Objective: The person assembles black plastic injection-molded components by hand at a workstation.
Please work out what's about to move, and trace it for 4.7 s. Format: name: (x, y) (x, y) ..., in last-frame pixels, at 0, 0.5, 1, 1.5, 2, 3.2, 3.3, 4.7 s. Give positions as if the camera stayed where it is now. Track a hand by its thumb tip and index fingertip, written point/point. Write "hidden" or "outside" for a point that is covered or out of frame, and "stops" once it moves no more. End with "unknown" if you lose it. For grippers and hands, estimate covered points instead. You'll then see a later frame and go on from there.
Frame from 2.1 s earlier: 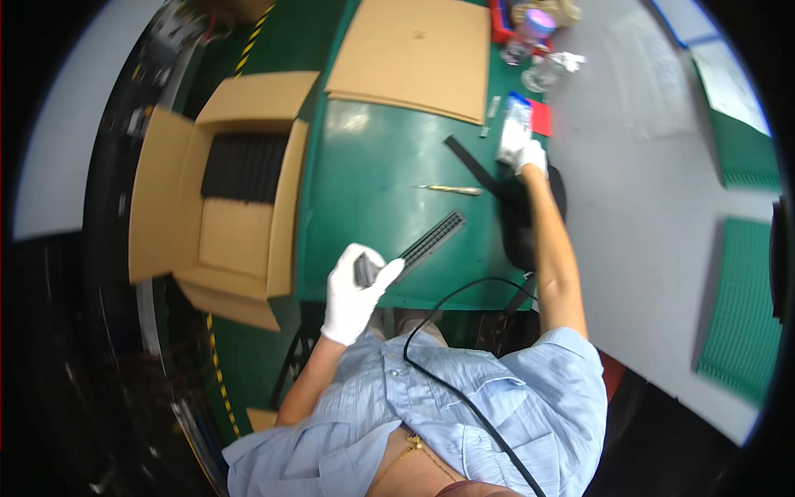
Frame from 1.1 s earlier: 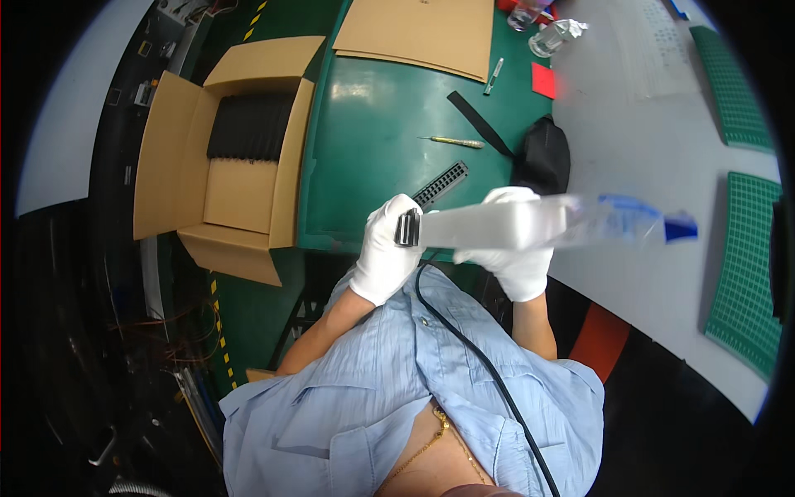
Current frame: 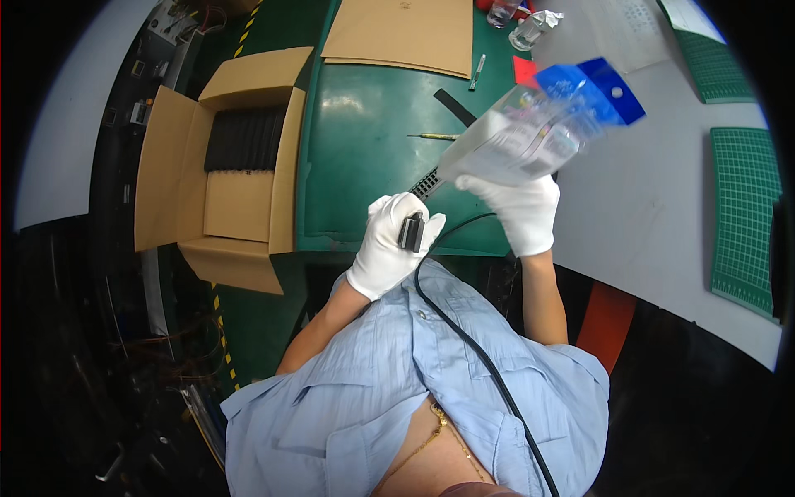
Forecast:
clear plastic packet with blue header and white contents: (537, 128) (513, 65) (506, 75) stops
thin scraper tool with yellowish handle: (436, 135) (436, 135) (436, 135) (438, 106) (468, 206) (410, 262) stops
long black plastic grille part: (411, 232) (399, 224) (409, 216) (380, 206) (379, 230) (392, 220) (393, 220) (403, 253)
left hand: (435, 221)/(417, 222) (425, 208)/(406, 218) (453, 224)/(441, 223) (409, 196)/(394, 193) (420, 230)/(425, 207) (402, 193)/(414, 203) (403, 194)/(415, 204) (381, 236)/(415, 266)
right hand: (468, 185)/(484, 156) (487, 102)/(507, 94) (501, 90)/(509, 84) (448, 126)/(447, 121) (436, 220)/(441, 233) (422, 261)/(433, 255) (422, 263)/(433, 258) (424, 264)/(444, 268)

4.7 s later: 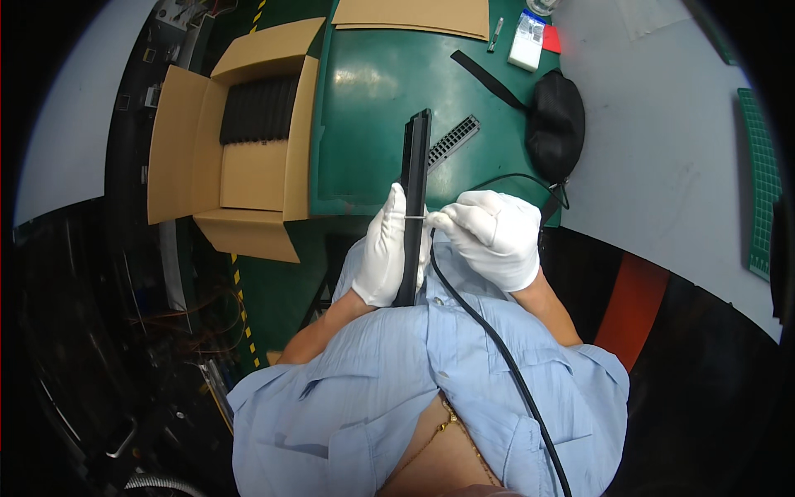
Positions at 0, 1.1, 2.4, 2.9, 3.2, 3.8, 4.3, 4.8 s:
thin scraper tool with yellowish handle: (422, 217) (581, 75) (462, 240) (474, 211) (431, 215) (344, 225) (376, 253) (385, 194)
long black plastic grille part: (414, 205) (449, 186) (429, 223) (418, 198) (370, 125) (375, 162) (379, 171) (397, 198)
left hand: (389, 186)/(427, 220) (421, 165)/(449, 202) (397, 173)/(424, 222) (435, 193)/(447, 169) (327, 82)/(276, 85) (370, 111)/(386, 114) (360, 121)/(397, 127) (358, 171)/(401, 206)
right hand: (436, 217)/(458, 222) (446, 129)/(448, 118) (469, 235)/(465, 226) (420, 224)/(434, 214) (405, 189)/(415, 164) (414, 218)/(412, 210) (420, 253)/(413, 244) (426, 204)/(430, 195)

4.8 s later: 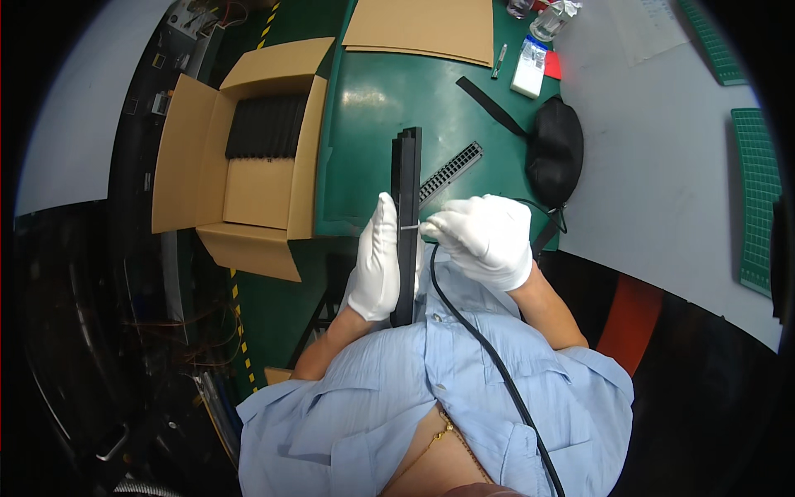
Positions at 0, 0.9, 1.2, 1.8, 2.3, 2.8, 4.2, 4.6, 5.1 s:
thin scraper tool with yellowish handle: (417, 227) (435, 196) (422, 218) (433, 250) (422, 221) (498, 189) (476, 234) (443, 238) (404, 244)
long black plastic grille part: (406, 224) (409, 193) (411, 233) (419, 248) (349, 216) (386, 174) (395, 131) stops
long black plastic grille part: (446, 173) (446, 173) (446, 173) (446, 173) (446, 173) (442, 178) (421, 191) (373, 183) (385, 193)
left hand: (370, 196)/(409, 231) (365, 172)/(412, 172) (364, 188)/(414, 232) (383, 199)/(415, 244) (239, 166)/(309, 194) (390, 170)/(381, 164) (427, 165)/(417, 153) (359, 134)/(387, 138) (391, 145)/(408, 150)
right hand: (434, 230)/(438, 222) (398, 217)/(407, 170) (441, 220)/(442, 211) (457, 255)/(453, 245) (401, 243)/(394, 219) (451, 175)/(441, 166) (434, 221)/(448, 214) (405, 261)/(417, 239) (428, 252)/(415, 242)

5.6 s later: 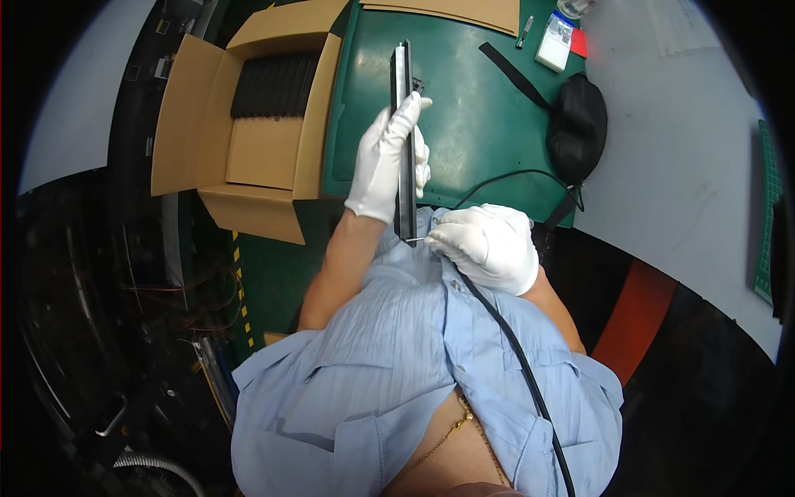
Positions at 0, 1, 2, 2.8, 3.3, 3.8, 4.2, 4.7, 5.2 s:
thin scraper tool with yellowish handle: (421, 240) (468, 109) (493, 196) (446, 199) (455, 180) (497, 179) (433, 221) (443, 189) (454, 152)
long black plastic grille part: (405, 143) (439, 185) (420, 165) (438, 192) (443, 205) (438, 137) (458, 133) (502, 81) (439, 120)
left hand: (410, 98)/(432, 110) (410, 158)/(445, 197) (378, 118)/(422, 175) (408, 141)/(428, 193) (414, 152)/(430, 197) (421, 71)/(390, 28) (461, 97)/(449, 66) (494, 69)/(467, 17) (461, 64)/(470, 92)
right hand: (443, 243)/(439, 234) (482, 120)/(496, 119) (487, 156)/(467, 172) (481, 212)/(473, 199) (476, 198)/(479, 181) (455, 164)/(462, 160) (430, 207)/(436, 201) (474, 169)/(483, 171) (476, 150)/(479, 148)

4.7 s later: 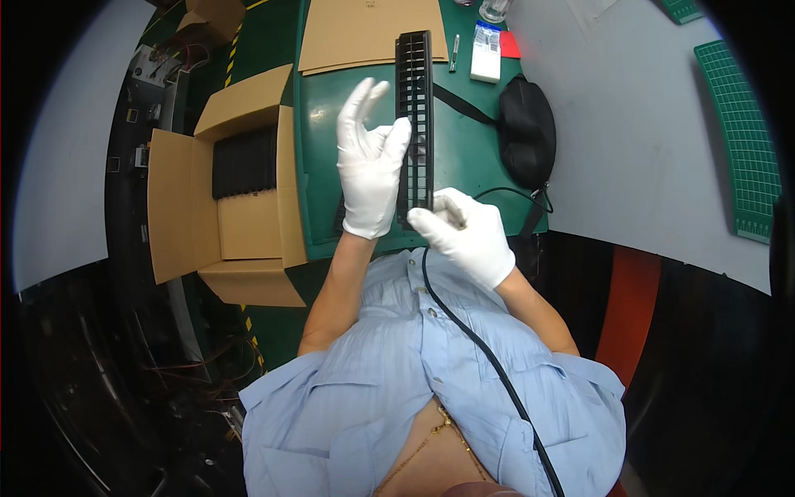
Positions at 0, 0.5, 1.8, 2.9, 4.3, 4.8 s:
thin scraper tool with yellowish handle: (391, 242) (390, 210) (392, 214) (394, 207) (447, 153) (448, 154)
long black plastic grille part: (415, 130) (374, 182) (385, 232) (377, 229) (288, 261) (337, 221)
left hand: (404, 123)/(368, 82) (375, 128)/(398, 144) (358, 193)/(393, 229) (333, 188)/(385, 226) (204, 239)/(229, 278) (256, 184)/(291, 193)
right hand: (413, 219)/(426, 214) (408, 203)/(411, 199) (409, 217)/(411, 210) (400, 214)/(404, 193) (423, 162)/(423, 159) (374, 269)/(376, 219)

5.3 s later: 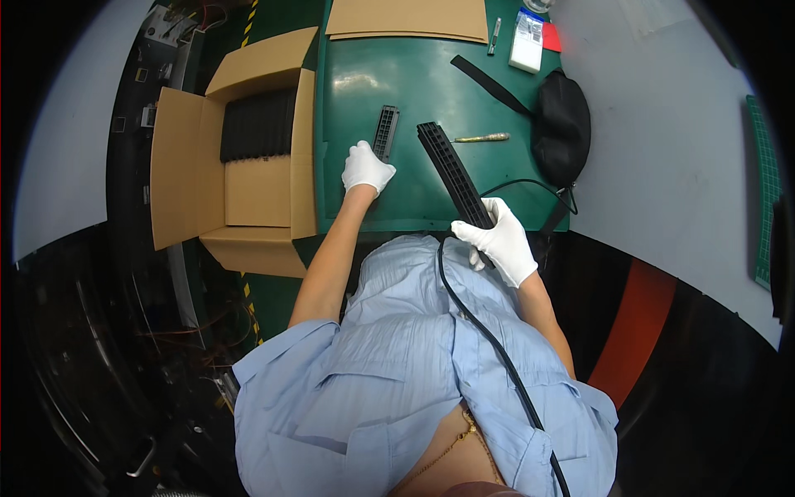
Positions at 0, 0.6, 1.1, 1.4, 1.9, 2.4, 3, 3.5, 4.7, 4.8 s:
long black plastic grille part: (381, 143) (416, 180) (423, 182) (414, 174) (422, 202) (413, 190) (423, 175) (380, 169) (400, 166) (396, 168)
long black plastic grille part: (457, 189) (438, 155) (438, 182) (422, 159) (422, 197) (416, 183) (424, 176) (380, 169) (400, 166) (396, 168)
left hand: (386, 169)/(362, 153) (385, 172)/(430, 148) (411, 180)/(455, 152) (340, 137)/(346, 111) (367, 137)/(375, 134) (352, 145)/(363, 131) (457, 151)/(463, 148) (362, 116)/(374, 128) (405, 132)/(404, 131) (400, 134)/(405, 130)
right hand: (452, 228)/(469, 214) (475, 189)/(457, 177) (449, 235)/(444, 195) (451, 234)/(448, 190) (515, 178)/(436, 198) (460, 235)/(456, 202) (513, 84)/(513, 58) (447, 202)/(428, 195) (448, 210)/(439, 186) (455, 210)/(445, 186)

